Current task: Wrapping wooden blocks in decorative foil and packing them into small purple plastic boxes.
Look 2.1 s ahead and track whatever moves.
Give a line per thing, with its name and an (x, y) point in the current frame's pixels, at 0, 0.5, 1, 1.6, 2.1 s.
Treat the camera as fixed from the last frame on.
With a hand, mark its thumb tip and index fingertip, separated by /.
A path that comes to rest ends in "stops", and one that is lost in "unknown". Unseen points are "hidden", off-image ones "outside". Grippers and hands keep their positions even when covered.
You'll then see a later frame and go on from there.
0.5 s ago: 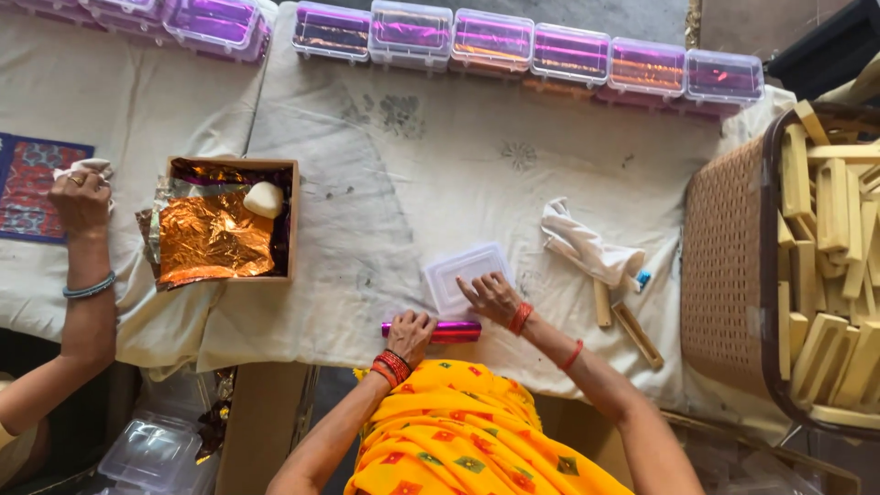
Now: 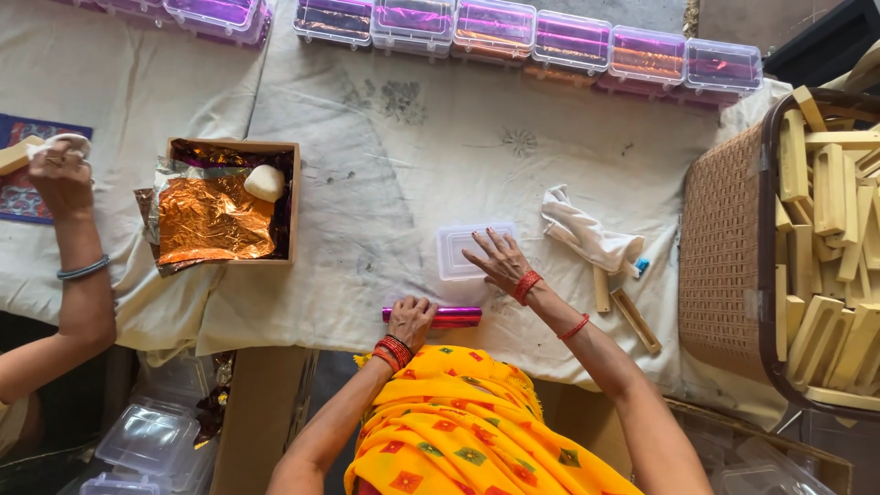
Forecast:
magenta foil-wrapped block: (433, 316) (433, 317) (434, 316) (433, 316) (455, 290)
left hand: (421, 322)/(433, 306) (421, 322)/(434, 307) (422, 321)/(435, 307) (420, 323)/(435, 306) (445, 288)/(454, 284)
right hand: (486, 280)/(464, 248) (499, 225)/(485, 209) (474, 263)/(471, 252) (500, 261)/(503, 255) (507, 258)/(501, 240)

